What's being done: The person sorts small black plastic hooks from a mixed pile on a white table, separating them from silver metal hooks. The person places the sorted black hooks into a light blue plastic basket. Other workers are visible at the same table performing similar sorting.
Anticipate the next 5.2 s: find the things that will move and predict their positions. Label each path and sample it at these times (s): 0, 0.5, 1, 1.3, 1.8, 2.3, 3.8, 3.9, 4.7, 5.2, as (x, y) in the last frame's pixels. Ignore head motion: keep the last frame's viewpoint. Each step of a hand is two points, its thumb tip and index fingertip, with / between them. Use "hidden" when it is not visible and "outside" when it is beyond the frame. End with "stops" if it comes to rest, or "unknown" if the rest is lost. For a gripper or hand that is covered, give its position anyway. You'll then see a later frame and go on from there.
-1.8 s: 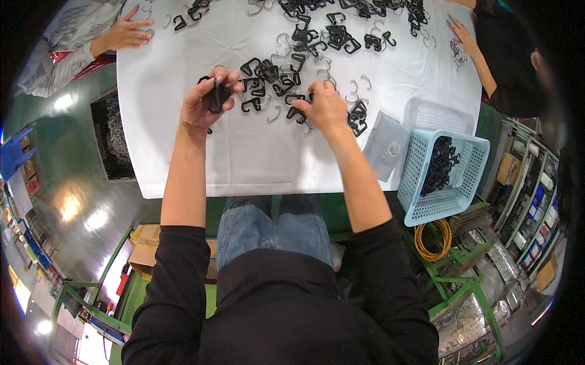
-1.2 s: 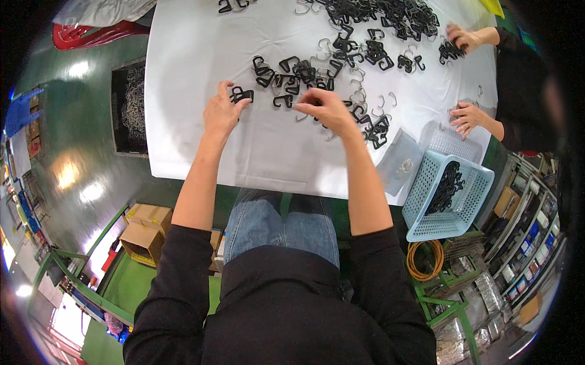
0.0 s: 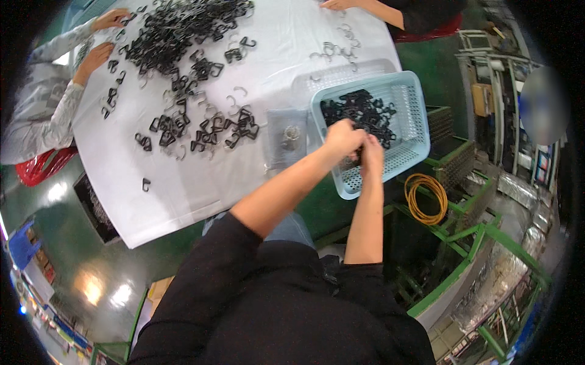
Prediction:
black plastic hook: hidden hidden (243, 98) (254, 101) (256, 102) (252, 103) hidden hidden hidden hidden
left hand: (365, 133)/(350, 125) (236, 132)/(231, 120) (195, 124)/(191, 121) (201, 124)/(205, 124) (229, 133)/(223, 132) (225, 113)/(230, 113) (178, 155)/(186, 157) (183, 156)/(187, 159) (197, 156)/(195, 154) (351, 122)/(344, 114)
right hand: (360, 131)/(357, 133) (258, 125)/(260, 115) (245, 101)/(250, 96) (258, 102)/(265, 100) (266, 87)/(266, 90) (255, 102)/(262, 99) (213, 124)/(212, 115) (215, 124)/(214, 115) (237, 127)/(242, 116) (351, 134)/(359, 133)

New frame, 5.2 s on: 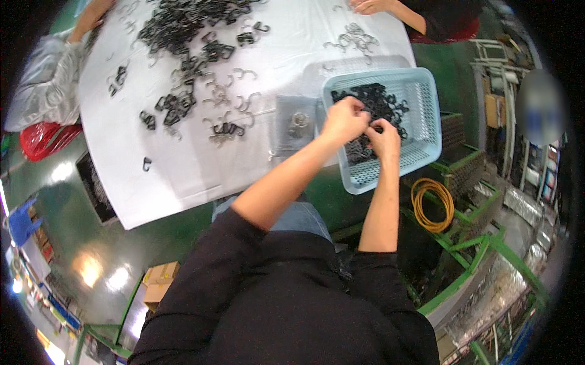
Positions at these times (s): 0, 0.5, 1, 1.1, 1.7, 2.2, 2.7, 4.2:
bunch of black plastic hooks: (229, 130) (230, 128) (245, 112) (232, 109) (185, 96) (215, 91) hidden hidden
left hand: (362, 113)/(356, 105) (226, 133)/(222, 121) (238, 130)/(237, 120) (238, 133)/(238, 123) (167, 110)/(161, 103) (156, 107)/(163, 100) (164, 114)/(166, 119) (158, 138)/(161, 138)
right hand: (361, 127)/(370, 127) (246, 131)/(248, 123) (239, 101)/(244, 106) (222, 98)/(230, 101) (189, 104)/(192, 93) (217, 80)/(218, 83) (202, 115)/(210, 108) (190, 116)/(192, 108)

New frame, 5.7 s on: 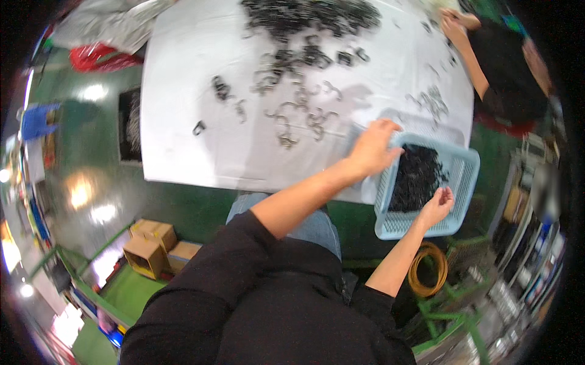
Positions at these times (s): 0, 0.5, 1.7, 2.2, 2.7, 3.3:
left hand: (392, 151)/(392, 130) (213, 130)/(203, 125) (283, 116)/(283, 108) (367, 116)/(374, 97) (429, 79)/(426, 56) (426, 133)/(439, 135)
right hand: (439, 185)/(444, 184) (235, 93)/(240, 83) (303, 97)/(288, 98) (429, 168)/(426, 173) (427, 209)/(433, 205) (426, 213)/(429, 209)

